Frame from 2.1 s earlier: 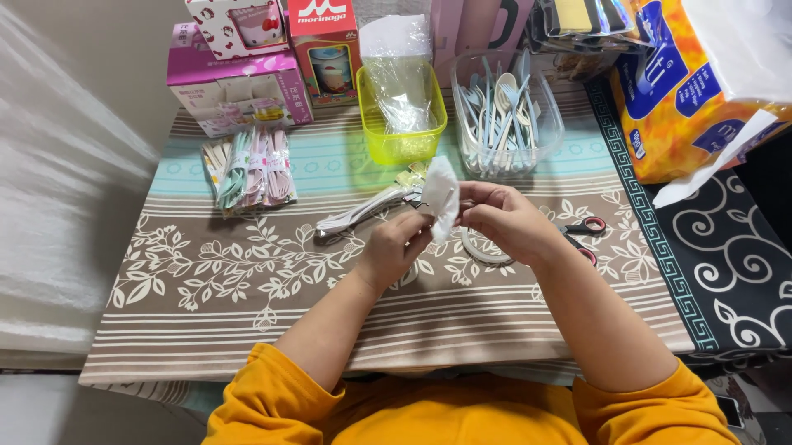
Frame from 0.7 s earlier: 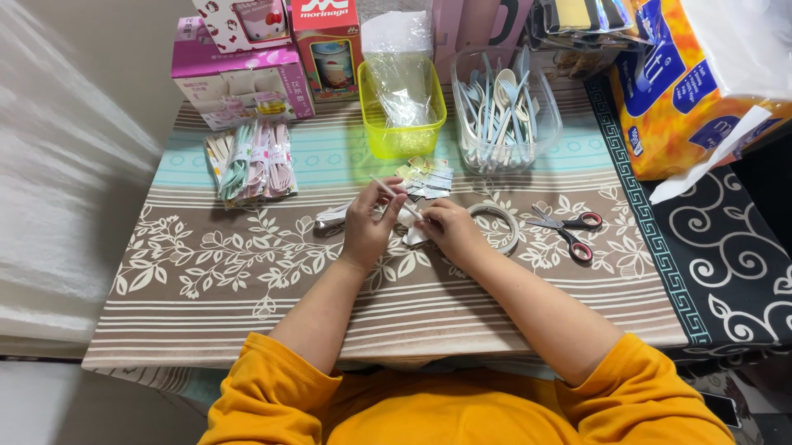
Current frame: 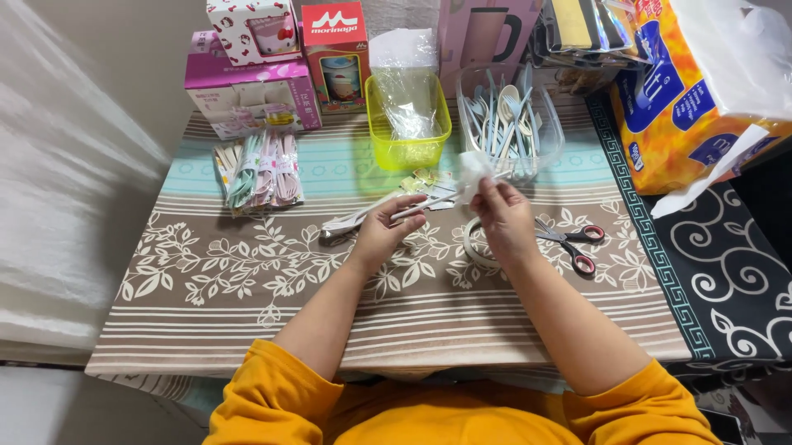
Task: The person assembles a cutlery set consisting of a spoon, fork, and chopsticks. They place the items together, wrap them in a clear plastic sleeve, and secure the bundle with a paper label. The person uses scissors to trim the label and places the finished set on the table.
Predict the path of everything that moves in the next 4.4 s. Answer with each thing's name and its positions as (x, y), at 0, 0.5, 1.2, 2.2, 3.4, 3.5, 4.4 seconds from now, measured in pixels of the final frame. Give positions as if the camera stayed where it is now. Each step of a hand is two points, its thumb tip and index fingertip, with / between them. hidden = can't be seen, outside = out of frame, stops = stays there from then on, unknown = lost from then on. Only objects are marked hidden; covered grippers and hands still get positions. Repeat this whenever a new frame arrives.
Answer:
crumpled white tissue: (474, 174) (437, 207) (422, 209) (510, 216) (515, 211) (513, 214) hidden
pale pink chopstick: (423, 205) (463, 197) (389, 198) (482, 191) (495, 194) (488, 198) (462, 205)
pink cutlery set in clear sleeve: (359, 219) (359, 219) (359, 219) (362, 214) (407, 231) (407, 232) (413, 230)
left hand: (429, 221)/(423, 193) (410, 201)/(404, 183) (401, 203)/(402, 201) (358, 200)/(356, 203) (401, 233)/(406, 220) (405, 234)/(411, 221) (408, 234)/(414, 220)
right hand: (483, 178)/(485, 188) (443, 208)/(448, 216) (425, 220)/(425, 218) (528, 167)/(523, 168) (554, 161)/(546, 163) (543, 163)/(537, 166) (497, 179)/(495, 173)

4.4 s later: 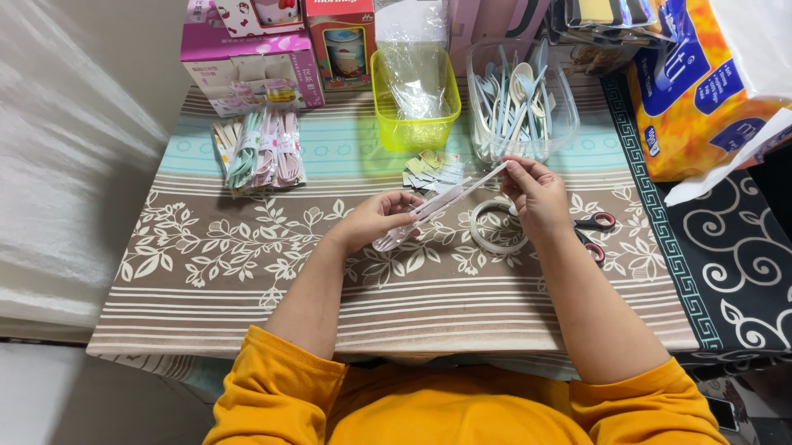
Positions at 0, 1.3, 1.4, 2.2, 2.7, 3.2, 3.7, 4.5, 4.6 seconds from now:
pink cutlery set in clear sleeve: (421, 215) (412, 228) (413, 228) (390, 209) (376, 212) (395, 219) (388, 215) stops
left hand: (414, 218)/(420, 204) (420, 228)/(424, 212) (421, 227)/(424, 214) (387, 195)/(388, 181) (341, 185)/(342, 183) (392, 211)/(390, 212) (402, 167)/(401, 158) (403, 168)/(397, 166) (391, 165)/(388, 164)
right hand: (508, 162)/(506, 157) (462, 205)/(461, 197) (462, 205)/(460, 197) (527, 186)/(524, 179) (470, 205)/(466, 197) (462, 206)/(457, 193) stops

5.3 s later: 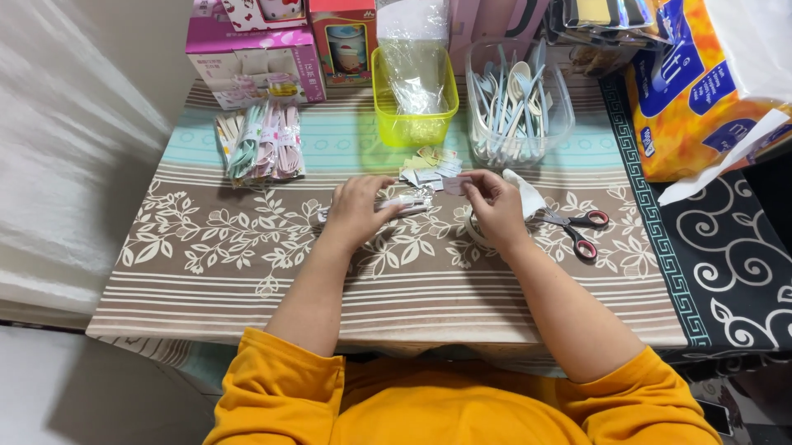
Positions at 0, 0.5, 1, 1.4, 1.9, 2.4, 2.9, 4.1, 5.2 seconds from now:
pink cutlery set in clear sleeve: (384, 206) (392, 210) (398, 212) (400, 227) (406, 230) (412, 242) (415, 234) (406, 232) (388, 210)
small paper label: (455, 185) (451, 198) (447, 198) (444, 201) (446, 199) (446, 195) (446, 197) (435, 207) hidden
white tape roll: (493, 225) (493, 225) (493, 225) (493, 225) (493, 225) (493, 225) (493, 225) (493, 225) (485, 174)
left hand: (398, 208)/(393, 185) (404, 219)/(407, 199) (396, 214)/(394, 203) (421, 226)/(415, 218) (424, 218)/(424, 211) (435, 214)/(435, 207) (436, 215)/(435, 204) (427, 219)/(429, 204) (463, 184)/(470, 165)
right hand: (464, 184)/(458, 176) (462, 190)/(458, 179) (460, 194)/(454, 183) (455, 197)/(455, 189) (465, 188)/(457, 184) (460, 193)/(463, 175) (447, 204)/(453, 194) (449, 209)/(450, 199) (538, 174)/(506, 205)

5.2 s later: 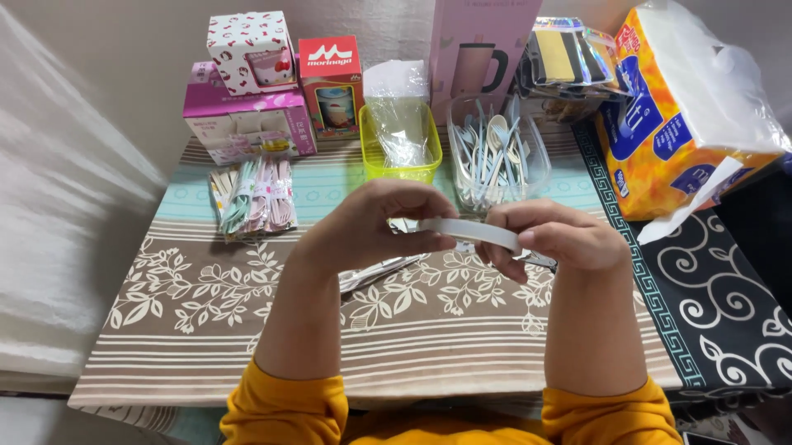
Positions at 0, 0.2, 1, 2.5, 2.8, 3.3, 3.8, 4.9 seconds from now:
white tape roll: (469, 234) (464, 219) (454, 205) (459, 215) (456, 212) (455, 208) (461, 214) hidden
left hand: (448, 246)/(454, 227) (461, 243)/(462, 212) (439, 215)/(449, 207) (454, 223)/(448, 225) (460, 220)/(451, 222) (457, 206)/(439, 218) (454, 195)/(427, 217) (446, 190)/(424, 212)
right hand: (517, 236)/(490, 264) (505, 221)/(487, 245) (478, 206)/(473, 231) (484, 218)/(481, 243) (478, 213)/(473, 239) (466, 211)/(461, 239) (468, 216)/(457, 238) (459, 213)/(454, 234)

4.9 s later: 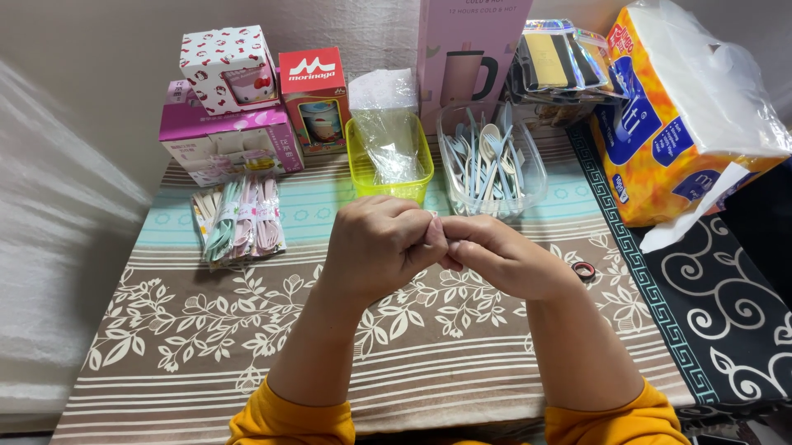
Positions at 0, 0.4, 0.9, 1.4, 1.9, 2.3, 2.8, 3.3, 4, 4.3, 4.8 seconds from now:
white tape roll: hidden hidden (432, 190) (444, 171) (448, 183) (431, 210) (431, 206) (425, 208) (426, 220) (433, 266) (462, 303)
black and red scissors: (579, 272) (579, 272) (579, 272) (579, 272) (579, 272) (579, 272) (579, 272) (579, 272) (579, 272) (579, 272) (580, 323)
left hand: (438, 222)/(414, 246) (438, 221)/(417, 243) (422, 187)/(421, 146) (421, 192)/(416, 190) (418, 179)/(420, 175) (414, 189)/(411, 191) (393, 171)/(398, 138) (413, 189)/(414, 187) (422, 195)/(418, 196) (435, 223)/(430, 223) (459, 263)/(458, 266)
right hand: (453, 245)/(448, 268) (450, 243)/(446, 269) (451, 222)/(432, 235) (431, 215)/(428, 208) (439, 223)/(434, 203) (439, 238)/(445, 239) (441, 229)/(451, 237) (435, 234)/(447, 242) (433, 245)/(438, 251) (526, 248)/(529, 243) (587, 341)/(594, 318)

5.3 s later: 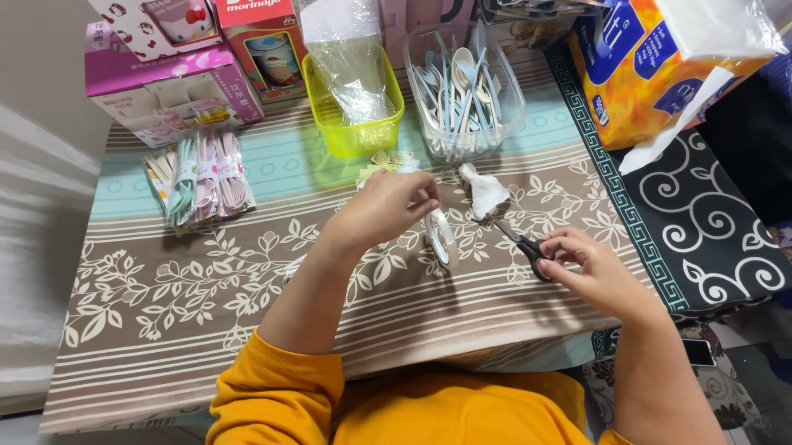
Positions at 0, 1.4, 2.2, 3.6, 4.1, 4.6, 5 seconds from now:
pink cutlery set in clear sleeve: (297, 267) (297, 267) (297, 267) (297, 267) (343, 240) (410, 209) (397, 191)
white tape roll: (438, 237) (437, 248) (466, 225) stops
black and red scissors: (525, 246) (473, 223) (520, 199) (546, 191) stops
left hand: (435, 204)/(432, 205) (441, 215)/(439, 212) (413, 175)/(410, 172) (399, 218)/(415, 198) (372, 229)/(374, 195) (402, 176)/(395, 144) (404, 162)/(396, 157)
right hand: (539, 267)/(535, 256) (513, 244)/(513, 218) (543, 218)/(550, 204) (426, 196)/(426, 201) (448, 179)/(445, 180) (417, 164)/(430, 111) (406, 155)/(408, 105)

